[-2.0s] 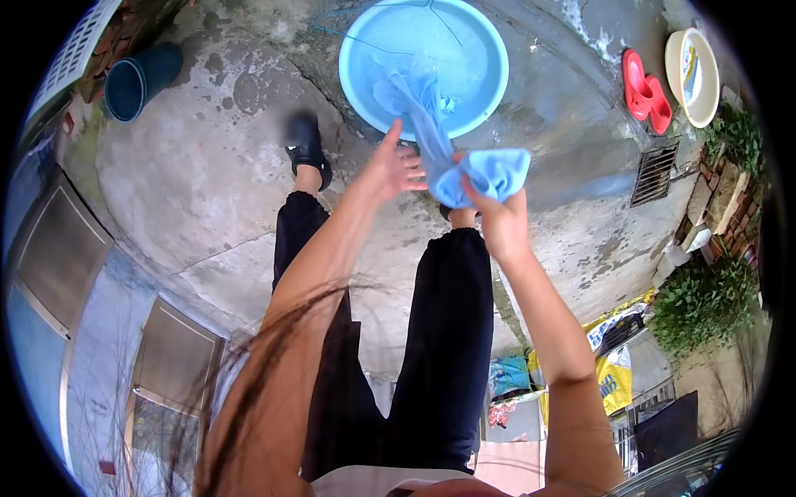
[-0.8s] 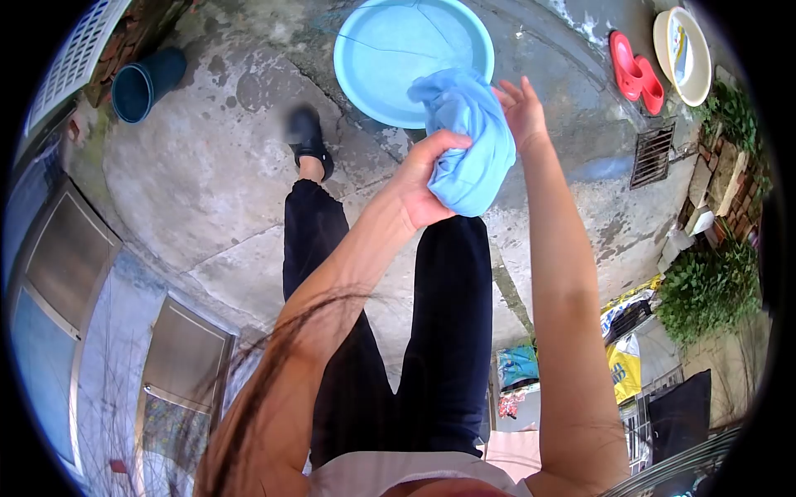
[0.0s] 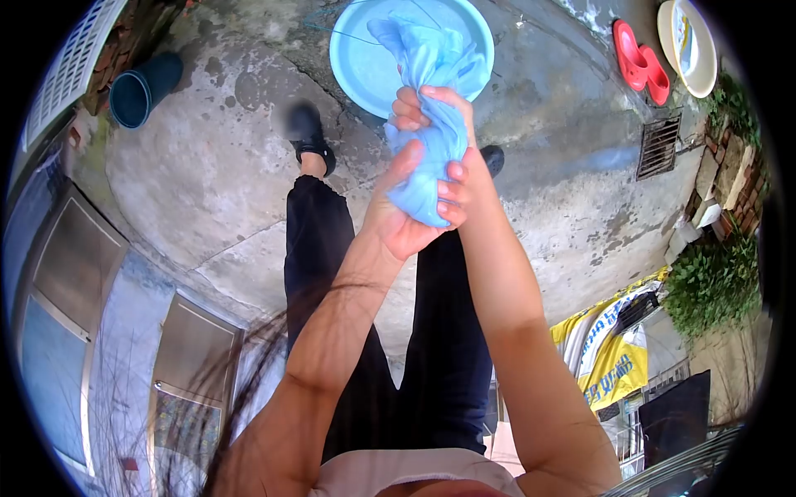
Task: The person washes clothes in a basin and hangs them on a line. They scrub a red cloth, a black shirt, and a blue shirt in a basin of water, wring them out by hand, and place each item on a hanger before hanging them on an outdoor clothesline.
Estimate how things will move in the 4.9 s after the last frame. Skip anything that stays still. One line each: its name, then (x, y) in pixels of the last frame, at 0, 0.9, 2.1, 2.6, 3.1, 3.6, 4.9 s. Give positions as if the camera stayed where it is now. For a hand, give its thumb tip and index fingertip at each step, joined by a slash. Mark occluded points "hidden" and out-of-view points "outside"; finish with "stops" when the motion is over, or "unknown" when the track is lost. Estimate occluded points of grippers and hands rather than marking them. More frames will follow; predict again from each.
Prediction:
light blue shirt: (432, 118) (441, 77) (468, 136) (441, 128) (433, 125) (433, 183) (437, 208)
left hand: (410, 143)/(470, 151) (458, 142)/(422, 129) (440, 134)/(512, 129) (449, 146)/(449, 155) (440, 160)/(415, 151) (463, 138)/(457, 130) (466, 154)/(460, 151)
right hand: (436, 80)/(421, 91) (421, 96)/(437, 104) (502, 104)/(467, 96) (438, 73)/(438, 79) (421, 89)/(451, 82) (480, 85)/(454, 107) (412, 108)/(421, 91)

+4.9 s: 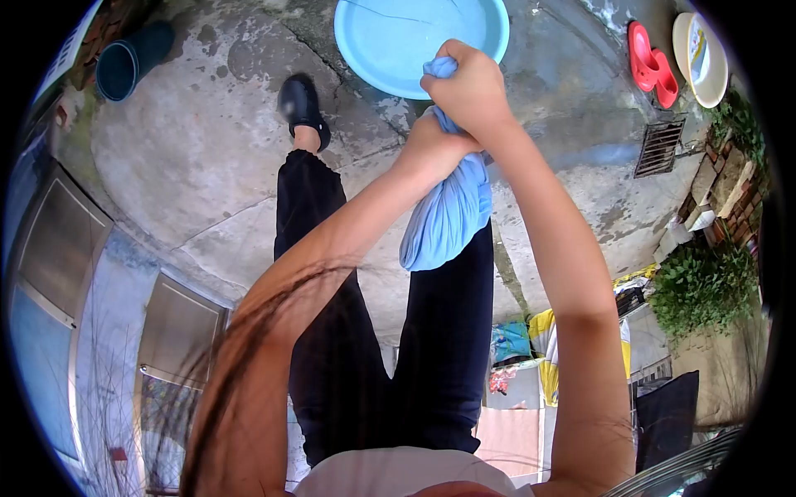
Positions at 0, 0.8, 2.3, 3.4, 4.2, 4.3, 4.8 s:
light blue shirt: (450, 193) (460, 281) (303, 160) outside (491, 484) (500, 483) (526, 479)
teal wire hanger: (400, 10) (400, 10) outside outside (495, 489) (502, 487) (521, 485)
left hand: (487, 137)/(478, 133) (557, 205)/(557, 190) (289, 126)/(295, 130) outside (495, 484)/(506, 481) (506, 483)/(514, 481) (546, 480)/(549, 480)
right hand: (430, 83)/(439, 65) (559, 97)/(539, 120) outside outside (487, 485)/(490, 485) (494, 483)/(496, 483) (514, 479)/(517, 479)

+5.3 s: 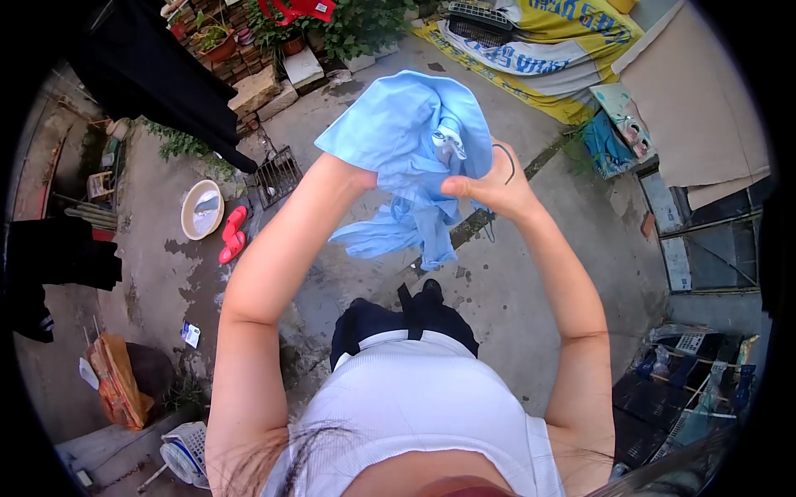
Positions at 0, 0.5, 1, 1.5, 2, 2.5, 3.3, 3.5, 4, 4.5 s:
light blue shirt: (408, 155) (442, 126) (420, 165) (406, 150) (412, 121) (409, 115) (442, 143) (434, 150) (454, 127) (414, 143)
teal wire hanger: (495, 174) (527, 31) (496, 156) (512, 112) (537, 108) (574, 132) (503, 88) (507, 75) (500, 87) (435, 80)
left hand: (412, 91)/(430, 95) (364, 107)/(370, 88) (361, 148)/(376, 142) (363, 93)/(368, 98) (396, 41)/(410, 50) (416, 44)/(439, 46) (474, 81)/(451, 58) (485, 74)/(480, 58) (467, 47)/(473, 37) (388, 64)/(412, 58)
right hand: (449, 186)/(449, 145) (485, 53)/(485, 49) (469, 159)/(468, 154) (477, 116)/(477, 107) (512, 109)/(510, 103) (617, 124)/(613, 122) (520, 80)/(527, 81) (484, 77)/(488, 80) (497, 131)/(520, 109) (529, 135)/(523, 127)

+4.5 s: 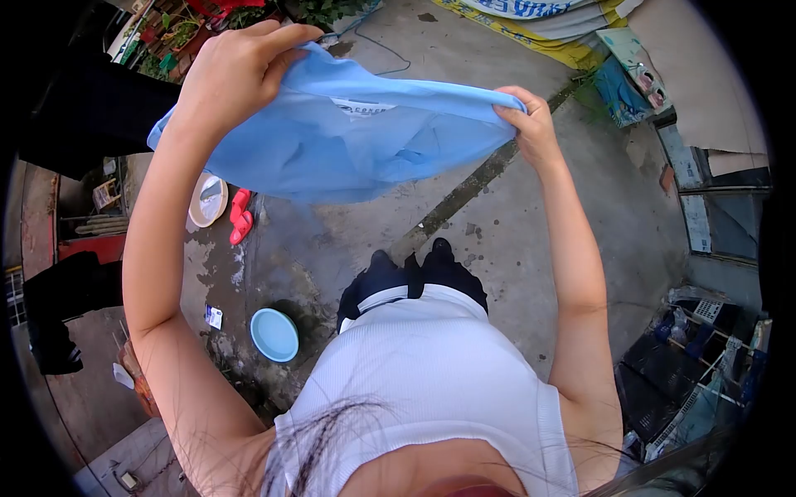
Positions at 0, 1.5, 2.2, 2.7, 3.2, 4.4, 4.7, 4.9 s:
light blue shirt: (348, 137) (352, 142) (359, 126) (318, 115) (321, 143) (320, 174) (316, 182) (318, 182)
teal wire hanger: (354, 60) (273, 80) (204, 90) (229, 66) (324, 48) (349, 87) (349, 92) (358, 88)
left hand: (290, 59)/(318, 42) (203, 108)/(211, 86) (183, 126)/(187, 114) (200, 100)/(212, 81) (230, 92)/(245, 81) (254, 108)/(276, 97) (270, 108)/(288, 103) (276, 106)/(294, 102)
right hand: (503, 99)/(496, 89) (435, 148)/(432, 138) (543, 106)/(553, 88) (552, 52)/(564, 40) (398, 52)/(394, 43) (394, 98)/(399, 85) (381, 104)/(385, 97) (386, 102)/(390, 95)

